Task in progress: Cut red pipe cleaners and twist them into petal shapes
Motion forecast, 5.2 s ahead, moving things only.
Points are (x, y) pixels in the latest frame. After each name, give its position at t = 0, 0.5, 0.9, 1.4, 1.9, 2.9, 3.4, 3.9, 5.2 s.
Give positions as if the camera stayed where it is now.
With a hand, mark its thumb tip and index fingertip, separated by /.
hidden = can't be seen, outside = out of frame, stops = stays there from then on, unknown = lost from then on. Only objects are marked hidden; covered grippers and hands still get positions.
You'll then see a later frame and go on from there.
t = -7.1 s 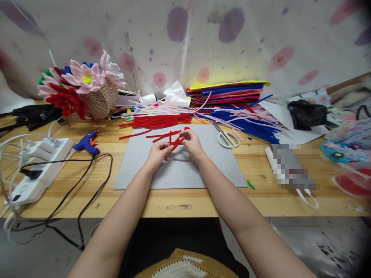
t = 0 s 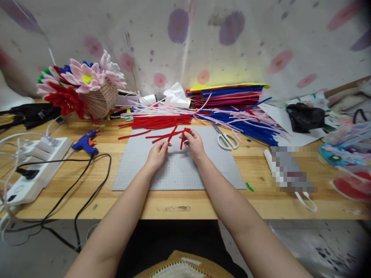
bunch of short red pipe cleaners: (172, 137) (170, 137) (171, 145) (170, 148) (172, 145) (164, 145) (163, 152) (160, 156) (158, 144)
left hand: (168, 142)/(171, 146) (167, 141)/(170, 146) (168, 146)/(168, 151) (170, 145)/(172, 151) (174, 145)/(174, 148) (159, 135)/(169, 137) (154, 136)/(162, 139) (146, 135)/(152, 144) (128, 131)/(138, 137)
right hand: (184, 132)/(184, 133) (186, 133)/(188, 131) (197, 130)/(199, 127) (178, 142)/(175, 139) (178, 142)/(173, 130) (168, 143)/(170, 143) (165, 152)/(166, 153) (160, 157)/(162, 151) (168, 152)/(171, 155)

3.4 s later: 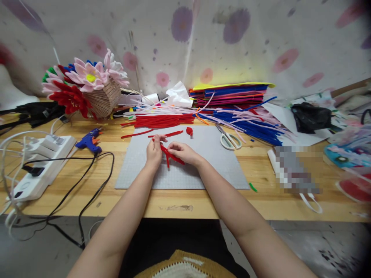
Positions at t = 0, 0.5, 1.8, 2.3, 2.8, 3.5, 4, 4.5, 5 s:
bunch of short red pipe cleaners: (165, 151) (162, 155) (161, 143) (160, 143) (154, 142) (160, 141) (162, 143) (166, 142) (166, 144)
left hand: (156, 135)/(165, 138) (149, 134)/(155, 144) (131, 130)/(141, 136) (160, 133)/(162, 136) (151, 134)/(153, 135) (160, 135)/(163, 137) (162, 135)/(166, 137) (169, 141)/(168, 141) (167, 137)/(167, 141)
right hand: (167, 152)/(168, 153) (162, 156)/(165, 150) (170, 152)/(173, 155) (162, 151)/(167, 155) (157, 154)/(160, 158) (159, 150)/(163, 155) (163, 148)/(166, 147) (171, 141)/(172, 144) (171, 140)/(173, 145)

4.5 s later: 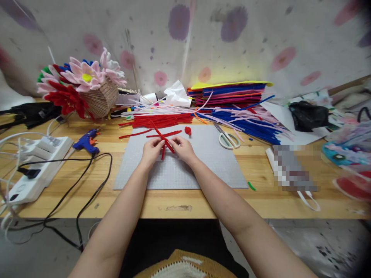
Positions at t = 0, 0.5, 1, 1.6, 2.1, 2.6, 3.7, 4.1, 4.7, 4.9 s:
bunch of short red pipe cleaners: (165, 142) (164, 144) (161, 145) (162, 144) (162, 144) (158, 146) (169, 146) (169, 144) (176, 137) (169, 146)
left hand: (167, 141)/(166, 141) (165, 137)/(165, 141) (163, 137)/(161, 140) (162, 137)/(160, 141) (161, 135)/(161, 139) (161, 135)/(162, 139) (170, 144)/(168, 146) (169, 143)/(168, 145) (174, 144)/(174, 148) (172, 143)/(173, 146)
right hand: (169, 141)/(170, 144) (170, 140)/(171, 144) (164, 147)/(167, 150) (162, 142)/(161, 147) (161, 145)/(163, 152) (167, 141)/(168, 146) (173, 142)/(169, 139) (170, 141)/(171, 141) (173, 139)/(176, 137) (180, 134)/(181, 124)

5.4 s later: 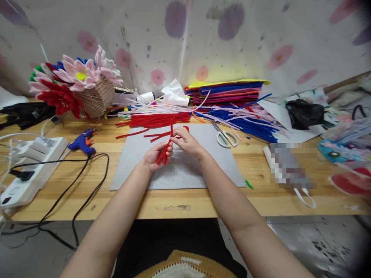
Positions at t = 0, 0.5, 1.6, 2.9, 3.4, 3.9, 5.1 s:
bunch of short red pipe cleaners: (167, 146) (172, 137) (164, 145) (170, 140) (170, 140) (171, 143) (172, 146)
left hand: (170, 142)/(171, 144) (172, 146)/(172, 148) (164, 137)/(166, 135) (170, 141)/(169, 138) (169, 142)/(170, 138) (174, 144)/(174, 142) (178, 147)/(176, 148)
right hand: (171, 138)/(172, 140) (173, 142)/(175, 144) (164, 143)/(161, 145) (170, 140)/(167, 139) (169, 138)/(169, 138) (169, 139)/(169, 140) (173, 135)/(170, 137)

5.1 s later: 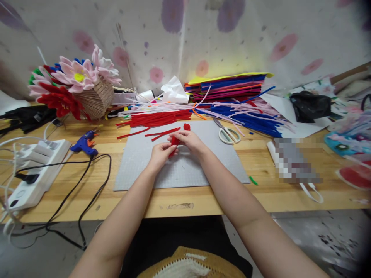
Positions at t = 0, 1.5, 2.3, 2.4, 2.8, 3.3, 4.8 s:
bunch of short red pipe cleaners: (173, 144) (176, 144) (174, 142) (175, 142) (173, 140) (175, 139) (178, 137)

